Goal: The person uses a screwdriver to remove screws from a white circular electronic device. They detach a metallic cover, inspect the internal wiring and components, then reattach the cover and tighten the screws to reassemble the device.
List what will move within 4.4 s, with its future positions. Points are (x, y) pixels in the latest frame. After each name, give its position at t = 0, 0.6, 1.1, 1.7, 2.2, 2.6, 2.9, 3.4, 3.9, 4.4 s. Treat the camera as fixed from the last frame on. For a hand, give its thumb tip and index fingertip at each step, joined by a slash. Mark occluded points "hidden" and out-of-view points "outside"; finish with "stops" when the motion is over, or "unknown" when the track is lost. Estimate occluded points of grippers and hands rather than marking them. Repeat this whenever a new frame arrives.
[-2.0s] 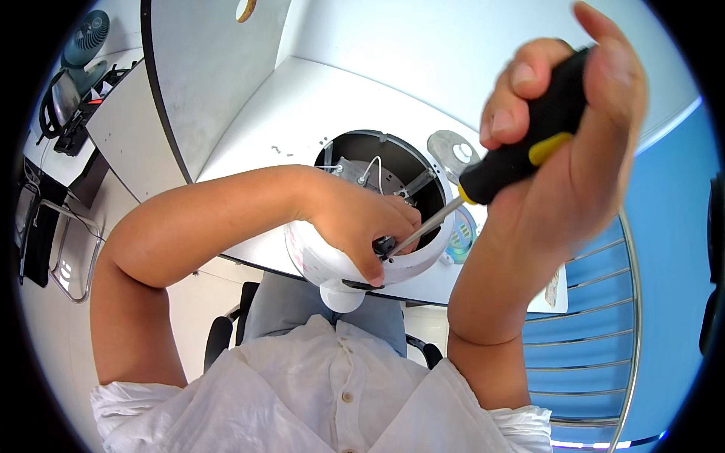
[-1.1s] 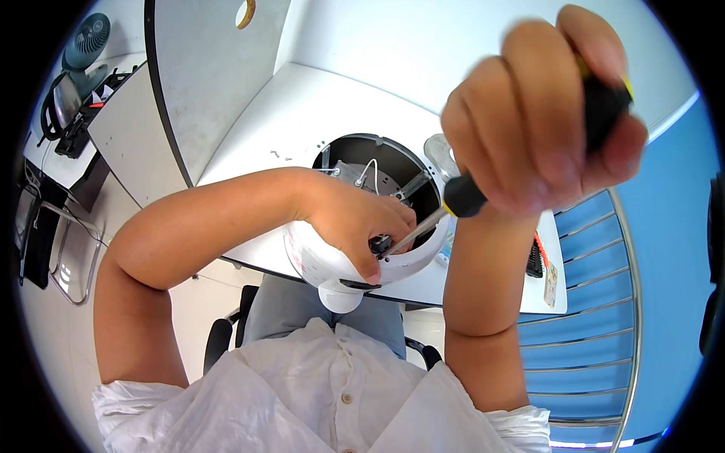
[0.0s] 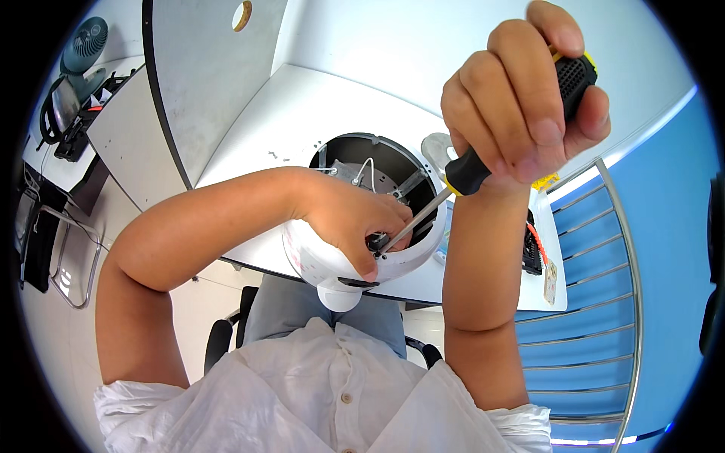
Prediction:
black and yellow screwdriver: (470, 170) (464, 170) (477, 165) (486, 179) (482, 173) (638, 207) (548, 263) (550, 290) (554, 285) (578, 246)
left hand: (369, 279)/(377, 255) (367, 280)/(375, 257) (363, 282)/(367, 261) (358, 282)/(381, 259) (352, 274)/(377, 255) (349, 270)/(379, 250) (345, 272)/(382, 239) (277, 192)/(280, 183) (277, 185)/(275, 184) (369, 191)/(369, 180)
right hand: (623, 102)/(596, 59) (607, 99)/(572, 55) (620, 159)/(579, 97) (636, 193)/(603, 139) (623, 144)/(561, 72) unknown

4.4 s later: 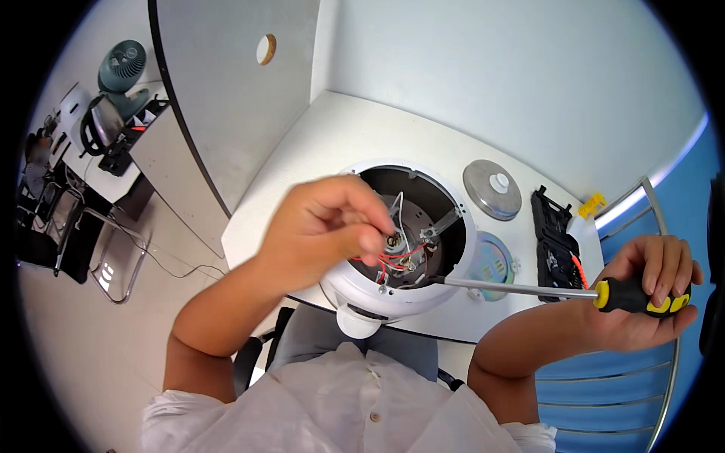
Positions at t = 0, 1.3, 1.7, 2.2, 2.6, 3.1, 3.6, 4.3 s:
black and yellow screwdriver: (612, 294) (591, 308) (587, 281) (555, 216) (503, 232) (500, 244) (495, 242) (515, 240)
white round rice cooker body: (399, 238) (399, 238) (399, 238) (393, 241) (395, 243) (394, 247) (392, 248) (397, 261)
small metal screw: hidden (423, 238) (420, 217) (415, 251) (376, 288) (364, 274) (363, 264) (386, 274)
left hand: (376, 240)/(380, 226) (422, 205)/(418, 236) (343, 146)/(353, 135) (349, 199)/(365, 166) (356, 204)/(374, 165) (357, 198)/(364, 174) (353, 195)/(363, 174) (351, 211)/(365, 177)
right hand: (691, 316)/(693, 282) (654, 377)/(665, 329) (659, 339)/(664, 293) (632, 199)/(612, 172) (569, 200)/(546, 180) (584, 220)/(559, 184) (583, 223)/(561, 180) (585, 225)/(571, 201)

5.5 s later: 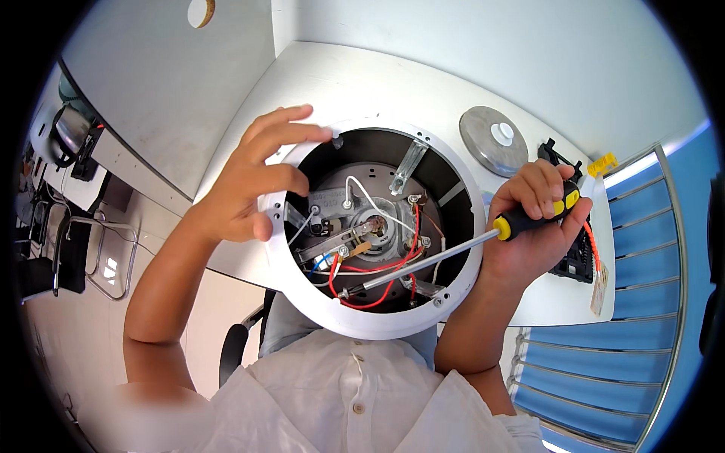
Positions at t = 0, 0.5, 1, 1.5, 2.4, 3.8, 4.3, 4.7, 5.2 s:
black and yellow screwdriver: (512, 224) (541, 180) (551, 220) (553, 224) (607, 235) (528, 216) stops
white round rice cooker body: (376, 226) (401, 229) (417, 230) (396, 226) (371, 226) (367, 224) (366, 224) (360, 210) (355, 211)
iridescent metal cover with white feet: (495, 227) (495, 227) (495, 227) (495, 227) (495, 227) (495, 227) (497, 230) (538, 181) (371, 192)
small metal screw: (343, 294) (400, 235) (394, 289) (416, 294) hidden hidden hidden hidden hidden
left hand: (272, 241)/(292, 192) (325, 315)/(302, 244) (396, 337)/(340, 263) (381, 342)/(340, 260) (342, 334)/(315, 285) (342, 332)/(310, 275) (331, 334)/(313, 276) (256, 257)/(281, 230) (295, 277)/(256, 157)
right hand: (590, 199)/(575, 173) (595, 165)/(583, 143) (610, 199)/(599, 181) (610, 201)/(595, 182) (654, 227)/(642, 207) (527, 182)/(537, 175) (472, 274)/(477, 261) (505, 276)/(516, 265) (450, 270)/(441, 269)

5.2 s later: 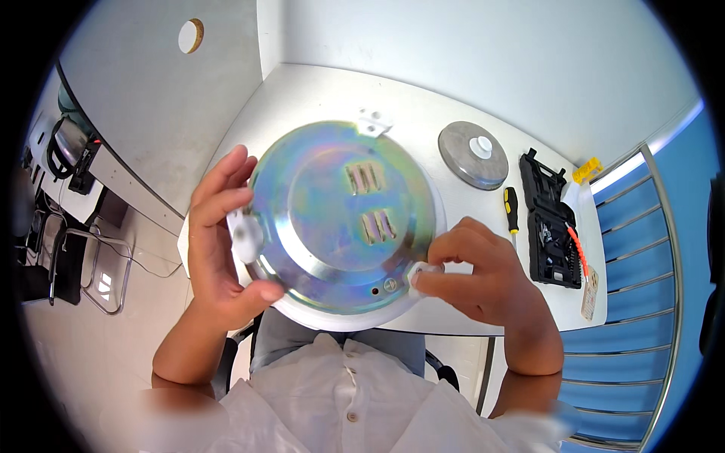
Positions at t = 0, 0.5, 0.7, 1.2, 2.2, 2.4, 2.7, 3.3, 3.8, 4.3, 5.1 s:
iridescent metal cover with white feet: (341, 217) (389, 192) (396, 181) (376, 176) (349, 219) (356, 217) (361, 214) (363, 213) (373, 204) (371, 196) (368, 198)
left hand: (284, 291)/(249, 185) (292, 262)/(256, 215) (289, 272)/(260, 221) (271, 311)/(252, 253) (254, 341)/(242, 286) (259, 345)/(245, 290) (268, 335)/(249, 283) (270, 328)/(250, 274) (265, 332)/(248, 269) (275, 332)/(255, 270) (276, 331)/(255, 270)
right hand: (429, 284)/(418, 283) (434, 271)/(434, 259) (436, 271)/(435, 262) (440, 278)/(439, 256) (418, 290)/(449, 246) (424, 288)/(449, 246) (417, 303)/(442, 252) (421, 304)/(444, 260) (422, 305)/(444, 256) (428, 300)/(449, 256) (424, 301)/(453, 259)

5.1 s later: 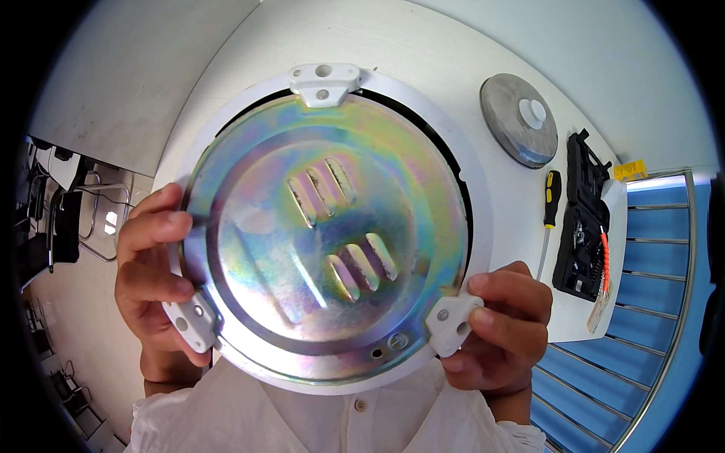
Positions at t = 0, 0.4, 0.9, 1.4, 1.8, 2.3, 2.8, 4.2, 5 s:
iridescent metal cover with white feet: (325, 237) (327, 236) (325, 232) (334, 235) (351, 240) (352, 236) (339, 235) (362, 239) (351, 232)
left hand: (220, 369)/(188, 290) (218, 372)/(182, 295) (216, 371)/(189, 305) (243, 358)/(221, 292) (249, 345)/(219, 300) (206, 336)/(226, 304) (203, 330)/(221, 291) (232, 294)/(220, 310) (229, 287)/(221, 299)
right hand: (417, 351)/(473, 321) (402, 359)/(468, 323) (406, 361)/(472, 319) (466, 358)/(511, 295) (468, 358)/(511, 306) (490, 362)/(526, 299) (489, 356)/(525, 291) (463, 383)/(519, 320) (486, 362)/(526, 301)

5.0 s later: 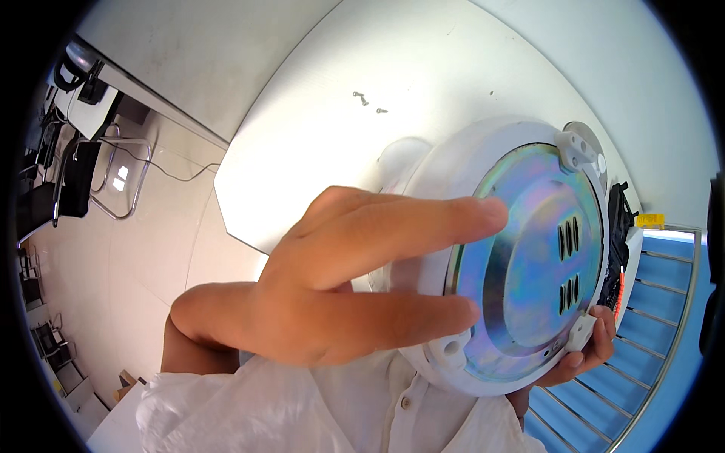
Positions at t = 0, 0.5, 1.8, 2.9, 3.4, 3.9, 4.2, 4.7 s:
iridescent metal cover with white feet: (528, 263) (525, 263) (520, 261) (531, 273) (530, 263) (503, 255) (517, 256) (519, 262)
left hand: (422, 309)/(451, 328) (415, 311)/(441, 332) (418, 307)/(439, 305) (420, 327)/(432, 270) (370, 318)/(399, 273) (338, 326)/(354, 312) (377, 314)/(397, 319) (420, 271)/(411, 297)
right hand: (578, 362)/(599, 321) (573, 368)/(599, 326) (572, 370)/(597, 327) (570, 354)/(591, 312) (538, 352)/(583, 319) (545, 349)/(579, 336) (558, 360)/(584, 340) (562, 342)/(580, 321)

